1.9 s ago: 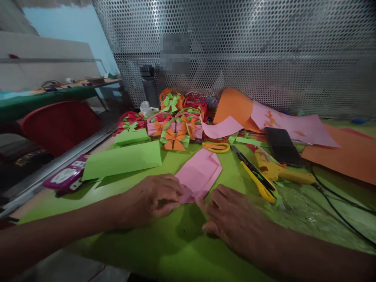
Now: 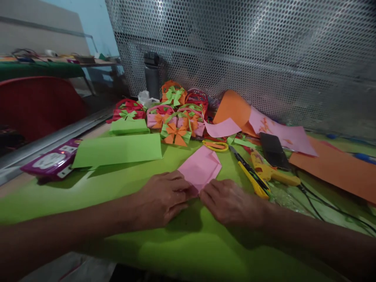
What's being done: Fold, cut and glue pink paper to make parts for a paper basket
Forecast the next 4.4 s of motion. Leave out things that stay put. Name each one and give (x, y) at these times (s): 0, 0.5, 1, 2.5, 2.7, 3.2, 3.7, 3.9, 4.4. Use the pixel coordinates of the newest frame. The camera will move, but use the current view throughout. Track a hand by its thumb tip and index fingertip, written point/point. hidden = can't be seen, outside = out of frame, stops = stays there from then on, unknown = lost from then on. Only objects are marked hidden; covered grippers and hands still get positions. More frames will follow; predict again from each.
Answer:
pink folding paper sheet: (198, 172) (197, 171) (203, 167) (194, 163) (194, 168) (194, 171) (196, 162) (196, 161) (198, 166)
left hand: (191, 204)/(195, 201) (187, 202)/(198, 199) (192, 198)/(204, 182) (169, 172)/(174, 179) (169, 190)/(177, 186) (178, 186)/(177, 186) (176, 173)/(183, 179) (177, 171)/(185, 176) (187, 180)/(190, 179)
right hand: (208, 198)/(206, 200) (209, 208)/(209, 210) (230, 164)/(211, 155) (218, 184)/(209, 173) (220, 184)/(216, 182) (216, 184)/(218, 183) (220, 182)/(218, 183) (222, 184)/(216, 181) (217, 187)/(210, 182)

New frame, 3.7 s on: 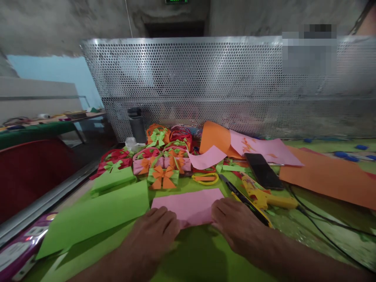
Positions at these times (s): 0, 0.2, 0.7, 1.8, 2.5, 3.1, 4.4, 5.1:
pink folding paper sheet: (189, 208) (189, 206) (189, 217) (186, 231) (186, 230) (190, 211) (185, 213) (190, 255)
left hand: (168, 230)/(176, 236) (169, 227)/(179, 231) (177, 244)/(182, 238) (171, 222)/(173, 206) (168, 214)/(170, 207) (174, 235)/(172, 245) (159, 191)/(157, 173) (161, 204)/(166, 178)
right hand: (219, 226)/(217, 229) (223, 228)/(215, 226) (216, 239)/(206, 234) (222, 254)/(219, 258) (225, 254)/(217, 259) (211, 245)/(212, 246) (220, 206)/(217, 212) (219, 222)/(221, 229)

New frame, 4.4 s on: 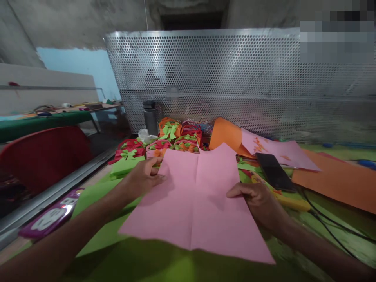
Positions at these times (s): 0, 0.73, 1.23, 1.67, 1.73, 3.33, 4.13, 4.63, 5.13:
pink folding paper sheet: (195, 201) (200, 237) (203, 207) (205, 193) (204, 198) (201, 236) (198, 233) (198, 238) (197, 242)
yellow hot glue gun: (275, 194) (275, 194) (275, 194) (275, 194) (275, 194) (275, 194) (275, 194) (269, 192) (272, 181)
left hand: (173, 179)/(169, 163) (174, 191)/(178, 168) (180, 184)/(173, 190) (179, 178)/(176, 181) (180, 179)/(177, 183) (180, 190)/(170, 197) unknown
right hand: (229, 199)/(226, 204) (228, 212)/(230, 219) (240, 171)/(225, 172) (232, 178)/(237, 195) (227, 183)/(241, 199) (227, 199)/(228, 196) (227, 200)/(224, 181) (285, 196)/(280, 198) (286, 193)/(278, 189)

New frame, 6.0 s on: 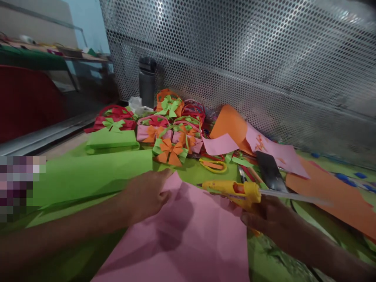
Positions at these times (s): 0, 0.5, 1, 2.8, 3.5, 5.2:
left hand: (167, 189)/(171, 178) (171, 198)/(183, 199) (178, 200)/(169, 210) (179, 198)/(166, 208) stops
right hand: (237, 213)/(246, 221) (241, 213)/(243, 222) (235, 212)/(235, 217) (234, 208)/(237, 213) (234, 209)/(235, 215) (240, 217)/(234, 219)

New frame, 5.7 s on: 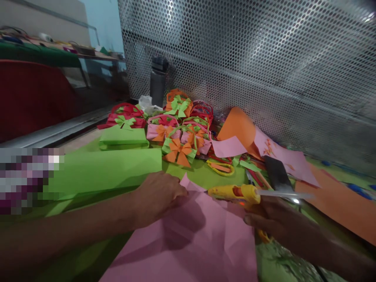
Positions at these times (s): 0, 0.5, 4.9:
pink folding paper sheet: (191, 239) (190, 242) (184, 242)
yellow hot glue gun: (241, 194) hidden (271, 199)
left hand: (189, 198)/(176, 206) (188, 197)/(172, 207) (182, 191)/(186, 186)

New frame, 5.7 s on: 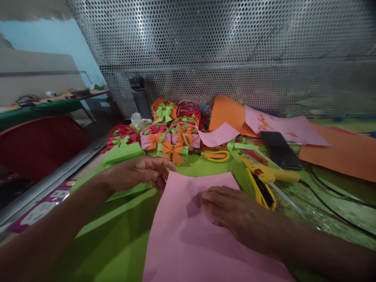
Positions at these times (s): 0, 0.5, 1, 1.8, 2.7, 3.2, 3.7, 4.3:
pink folding paper sheet: (200, 231) (206, 236) (212, 234) (209, 222) (207, 221) (207, 221) (207, 221) (206, 218)
left hand: (165, 177)/(176, 174) (173, 186)/(175, 185) (185, 188)/(182, 190) (190, 183)/(189, 181) (186, 183)/(193, 186) (186, 184)/(191, 188) (174, 203)/(184, 201) (182, 221)/(189, 197)
right hand: (218, 215)/(202, 214) (228, 219)/(201, 213) (208, 259)/(202, 250) (204, 242)/(195, 225) (204, 243)/(198, 232) (203, 243)/(197, 232) (204, 239)/(200, 235) (203, 238)/(198, 232)

